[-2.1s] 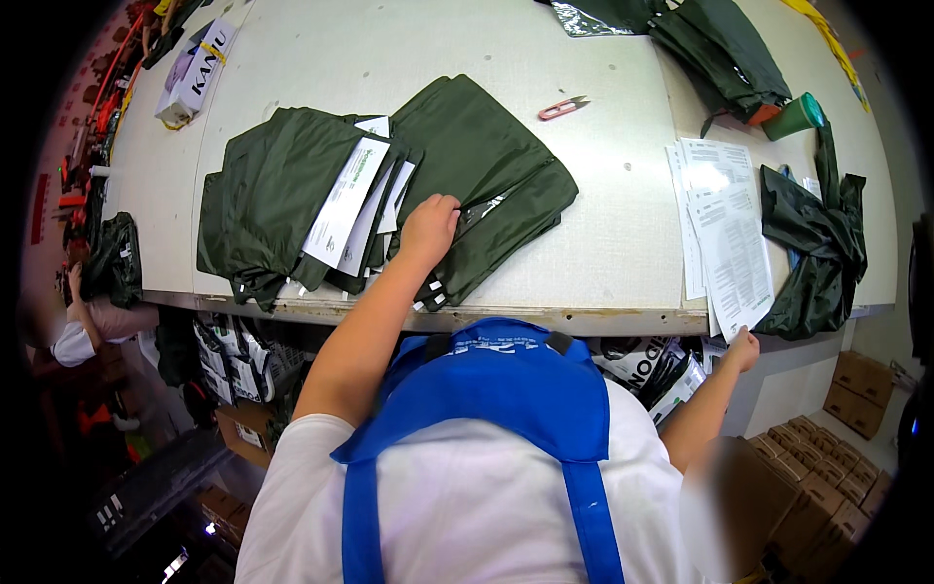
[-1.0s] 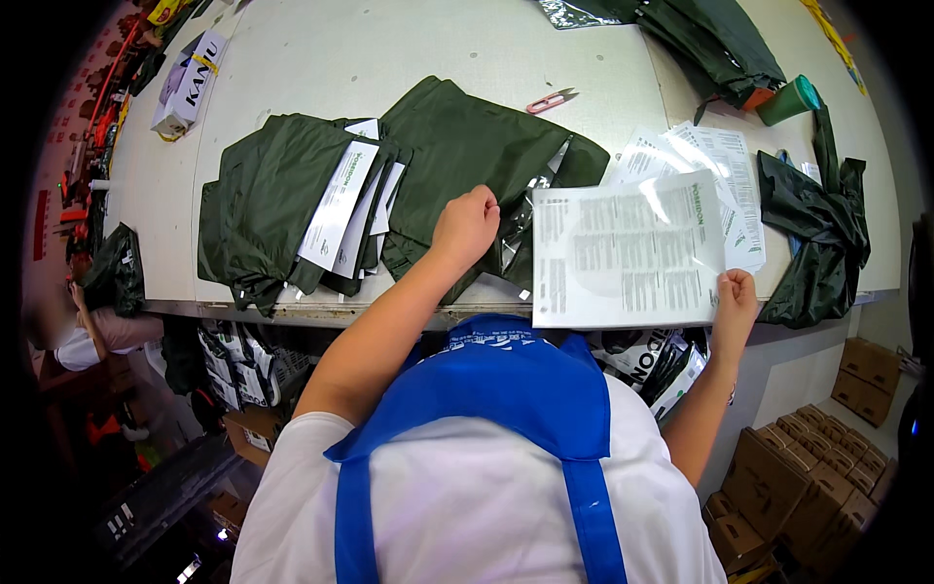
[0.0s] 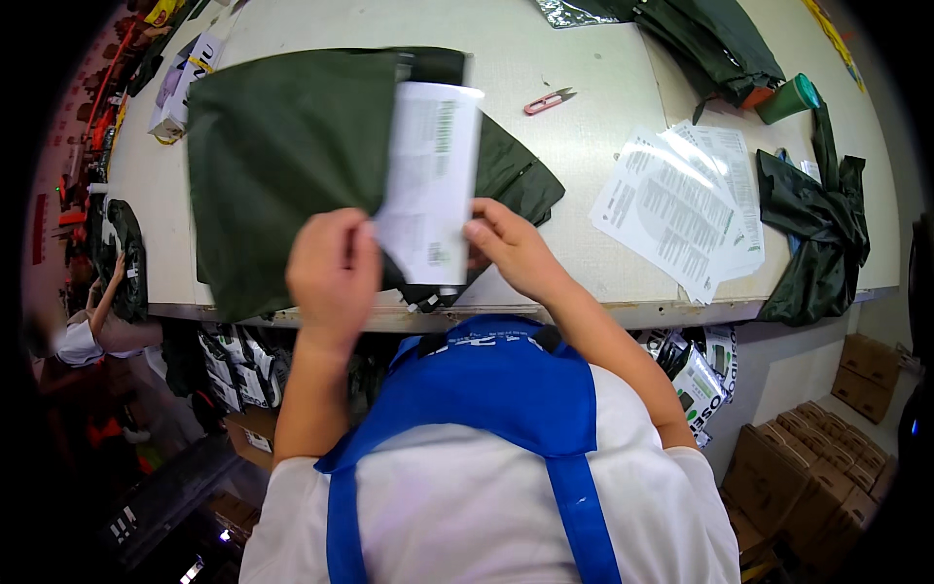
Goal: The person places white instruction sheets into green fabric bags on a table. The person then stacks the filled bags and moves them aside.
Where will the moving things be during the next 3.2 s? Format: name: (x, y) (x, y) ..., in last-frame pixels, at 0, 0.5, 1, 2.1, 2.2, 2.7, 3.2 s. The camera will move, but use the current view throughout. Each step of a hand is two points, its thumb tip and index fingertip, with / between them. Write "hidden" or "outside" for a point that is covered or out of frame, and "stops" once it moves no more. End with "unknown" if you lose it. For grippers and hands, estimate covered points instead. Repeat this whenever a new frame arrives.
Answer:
green fabric bag: (306, 168) (280, 232) stops
white instruction sheet: (428, 182) (349, 224) stops
green fabric bag: (508, 178) (465, 178) (480, 189) (479, 173) (478, 173) (470, 166) (458, 169)
white instruction sheet: (674, 212) (681, 217) (694, 220) (621, 232) (619, 227) (602, 196) (581, 182)
left hand: (362, 224)/(360, 220) (450, 235)/(445, 216) (461, 218)/(456, 213) (477, 205)/(469, 205) (478, 206)/(470, 206) (484, 210)/(476, 210) (496, 213)/(491, 211)
right hand: (477, 227)/(472, 207) (706, 269)/(734, 278) (744, 269)/(747, 269) (719, 244)/(718, 244) (718, 240)/(717, 240) (702, 221)/(702, 219) (655, 211)/(653, 210)

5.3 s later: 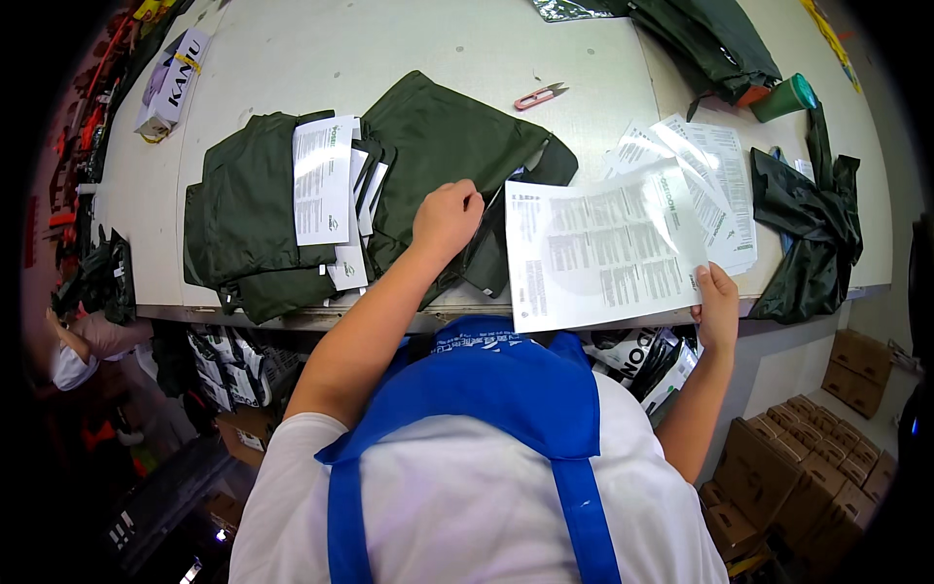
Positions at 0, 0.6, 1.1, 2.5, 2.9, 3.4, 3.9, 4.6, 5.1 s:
green fabric bag: (464, 172) (450, 168) (472, 192) (271, 228) stops
white instruction sheet: (606, 248) (591, 177) (569, 213) (325, 166) stops
green fabric bag: hidden hidden hidden (448, 185) (455, 163) (491, 162) (239, 197) (215, 231) (215, 231)
white instruction sheet: hidden hidden (662, 208) (675, 188) (606, 215) (592, 212) (295, 194) (231, 234) (231, 234)
white instruction sheet: hidden hidden hidden hidden hidden (675, 194) (675, 194) (667, 190) (596, 210)
left hand: (476, 198)/(471, 201) (493, 203)/(478, 197) (536, 231)/(530, 229) (435, 213)/(429, 207) (476, 182)/(463, 185) (550, 225)/(539, 223) (302, 211)/(286, 181) (427, 196)/(424, 192) (478, 184)/(472, 182)
right hand: (704, 264)/(693, 267) (671, 236)/(661, 227) (574, 254)/(566, 248) (736, 254)/(731, 246) (694, 240)/(687, 237) (588, 231)/(581, 220) (654, 220)/(687, 218) (727, 249)/(723, 245) (676, 227)/(671, 222)

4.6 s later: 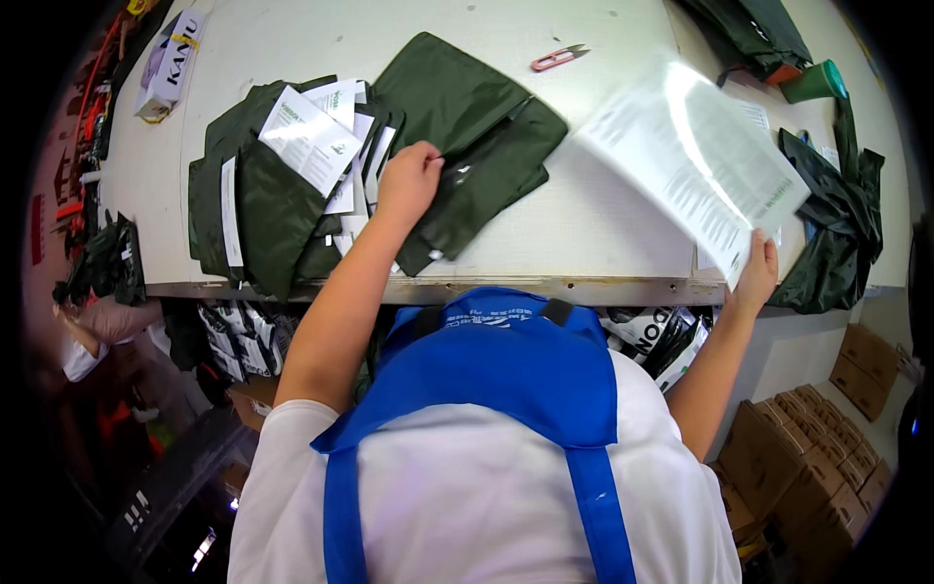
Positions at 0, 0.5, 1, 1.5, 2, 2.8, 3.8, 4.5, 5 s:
green fabric bag: (464, 153) (470, 135) (504, 160) (274, 156) (291, 186) (291, 186) (291, 186) hidden hidden
white instruction sheet: (693, 164) (619, 180) (592, 196) (360, 182) (365, 189) stops
green fabric bag: hidden hidden hidden (460, 158) (460, 158) (502, 148) (508, 142) (291, 167) (259, 202)
white instruction sheet: hidden hidden (740, 178) (740, 178) (739, 177) (753, 185) (591, 197) (365, 176) (313, 202)
left hand: (437, 161)/(433, 157) (491, 149)/(485, 147) (564, 198)/(559, 192) (315, 194)/(310, 177) (518, 209)/(520, 169) (484, 190)/(496, 173) (549, 185)/(541, 179) (331, 189)/(324, 166) outside
right hand: (752, 230)/(748, 226) (702, 203)/(697, 198) (598, 202)/(597, 190) (666, 165)/(687, 163) (730, 223)/(748, 245) (772, 247)/(770, 254) (620, 228)/(612, 221) (590, 166)/(613, 138) (735, 251)/(759, 266)

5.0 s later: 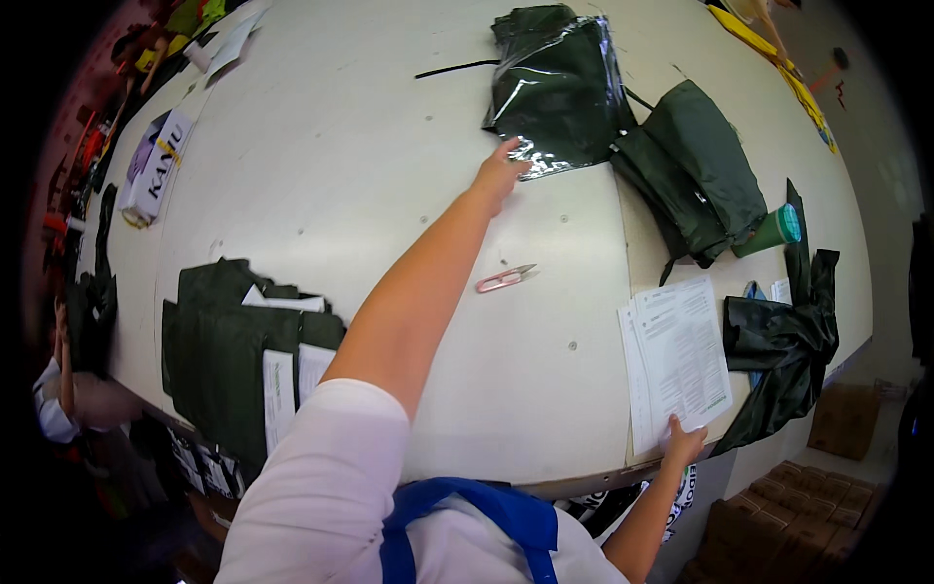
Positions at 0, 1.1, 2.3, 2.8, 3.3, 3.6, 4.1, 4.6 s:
green fabric bag: (555, 99) (481, 404) (466, 408) (460, 402) (256, 364) (244, 350) (232, 349) (232, 349)
white instruction sheet: (683, 355) (677, 373) (552, 411) (532, 416) (275, 452) (294, 397) stops
green fabric bag: hidden hidden hidden hidden (566, 105) (566, 105) (555, 88) (569, 218)
white instruction sheet: hidden hidden (671, 375) (671, 375) (676, 352) stops
left hand: (527, 169)/(515, 145) (512, 421)/(524, 409) (490, 453)/(500, 450) (478, 450)/(489, 445) (155, 454)/(155, 461) (265, 406)/(274, 387) (523, 108)/(507, 115) (463, 272)/(504, 272)
right hand: (676, 417)/(702, 422) (714, 445)/(716, 430) (568, 435)/(560, 427) (576, 418)/(594, 410) (670, 393)/(702, 403) (664, 391)/(702, 403) (665, 403)/(698, 412) (669, 399)/(709, 407)

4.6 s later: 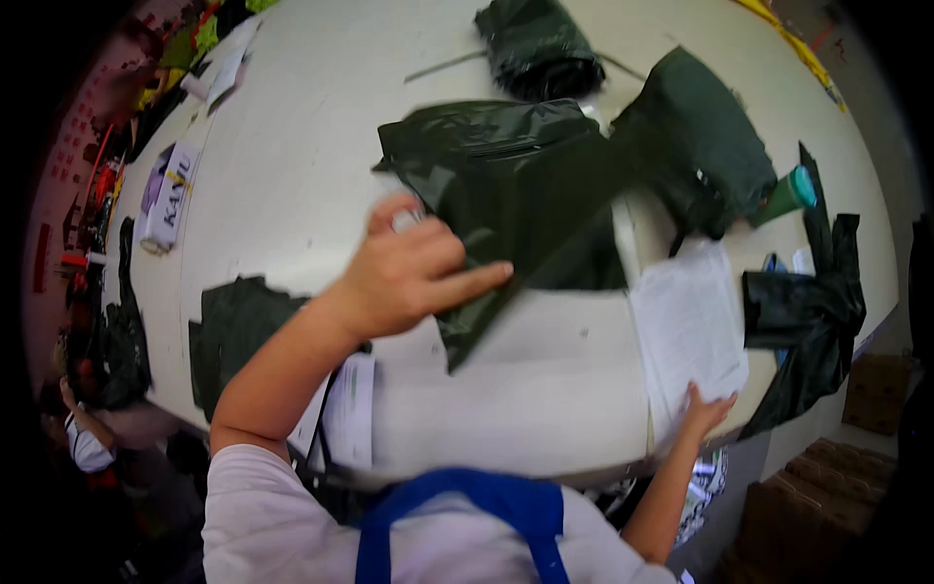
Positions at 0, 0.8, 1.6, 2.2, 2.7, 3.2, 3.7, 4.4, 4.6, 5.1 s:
green fabric bag: (511, 212) (476, 390) (479, 327) (499, 328) (501, 349) (263, 372) stops
white instruction sheet: (692, 328) (719, 361) (623, 443) (608, 469) (574, 418) (339, 415) stops
green fabric bag: (504, 139) (516, 315) (516, 315) (516, 315) (516, 315) (516, 315) (460, 384) (437, 368) (445, 377) (446, 380)
white instruction sheet: hidden hidden (681, 400) (681, 400) (681, 400) (681, 400) (675, 409) (551, 504) (558, 519) (566, 492)
left hand: (447, 273)/(487, 269) (462, 363)/(471, 343) (512, 397)/(507, 384) (510, 388)/(503, 384) (533, 441)/(529, 436) (413, 428)/(407, 397) (482, 448)/(496, 425) (480, 400)/(480, 389) (476, 402)/(476, 396) (484, 407)/(489, 404)
right hand: (692, 382)/(734, 388) (752, 404)/(751, 391) (699, 453)/(695, 441) (686, 466)/(681, 456) (568, 426)/(560, 414) (656, 395)/(700, 378) (673, 430)/(676, 424) (626, 491)/(623, 488) (645, 493)/(642, 489) (655, 475)/(651, 472)

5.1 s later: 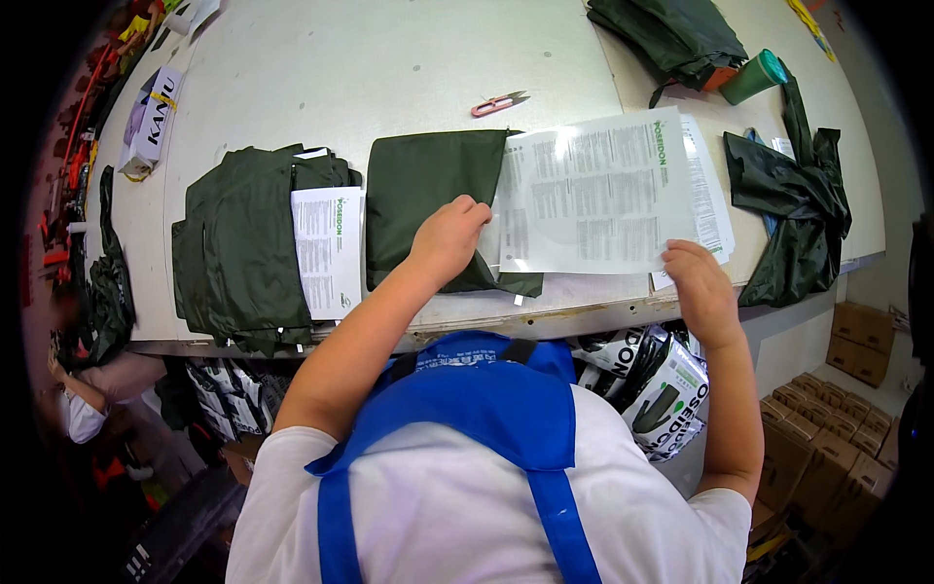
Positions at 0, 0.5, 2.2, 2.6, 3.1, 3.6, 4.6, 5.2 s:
green fabric bag: (441, 201) (465, 213) (448, 211) stops
white instruction sheet: (591, 197) (537, 222) (520, 250) (520, 250) (520, 250) (520, 250) (520, 250) hidden
green fabric bag: hidden hidden outside outside (504, 114) (491, 197) (467, 142) (481, 223)
bundle of green bags: hidden hidden outside outside (463, 27) stops
left hand: (481, 226)/(485, 221) (502, 245)/(507, 238) outside (461, 20)/(489, 10) (384, 65)/(393, 65) (410, 238)/(420, 226) (435, 201)/(437, 184) (336, 201)/(410, 180)
right hand: (671, 279)/(667, 268) (555, 297)/(550, 282) (649, 259)/(693, 238) (561, 131)/(591, 91) (605, 159)/(591, 144) (558, 233)/(561, 214) (511, 190)/(509, 188) (552, 211)/(545, 200)

